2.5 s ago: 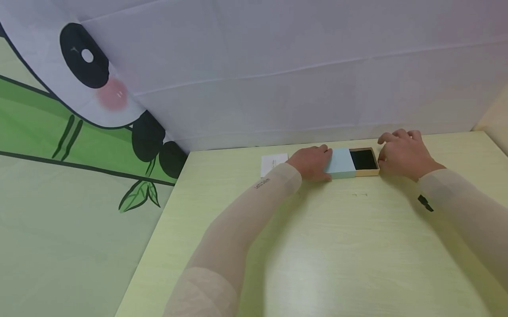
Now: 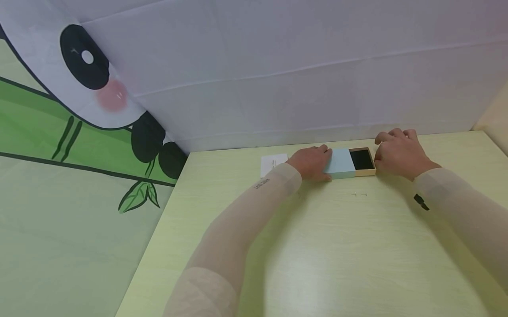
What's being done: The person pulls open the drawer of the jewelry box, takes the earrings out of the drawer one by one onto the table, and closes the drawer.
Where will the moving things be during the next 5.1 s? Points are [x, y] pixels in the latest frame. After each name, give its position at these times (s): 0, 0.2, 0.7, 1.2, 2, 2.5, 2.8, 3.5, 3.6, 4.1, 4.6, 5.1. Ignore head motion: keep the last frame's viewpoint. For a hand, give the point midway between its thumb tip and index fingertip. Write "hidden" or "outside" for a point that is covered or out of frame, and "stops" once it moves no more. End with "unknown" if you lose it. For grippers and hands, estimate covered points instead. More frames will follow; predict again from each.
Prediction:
right hand: [371, 164] [370, 164] [368, 163] [366, 159] [365, 165] [366, 169] [365, 169] [365, 164] [364, 163] [363, 163] [363, 170] [363, 173]

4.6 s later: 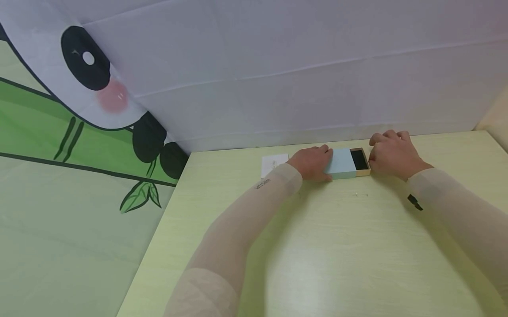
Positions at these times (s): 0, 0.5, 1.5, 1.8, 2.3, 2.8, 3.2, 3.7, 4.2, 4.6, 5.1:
right hand: [364, 164] [364, 167] [363, 166] [362, 165] [360, 168] [359, 168] [357, 170] [356, 168] [353, 168] [351, 167] [349, 167]

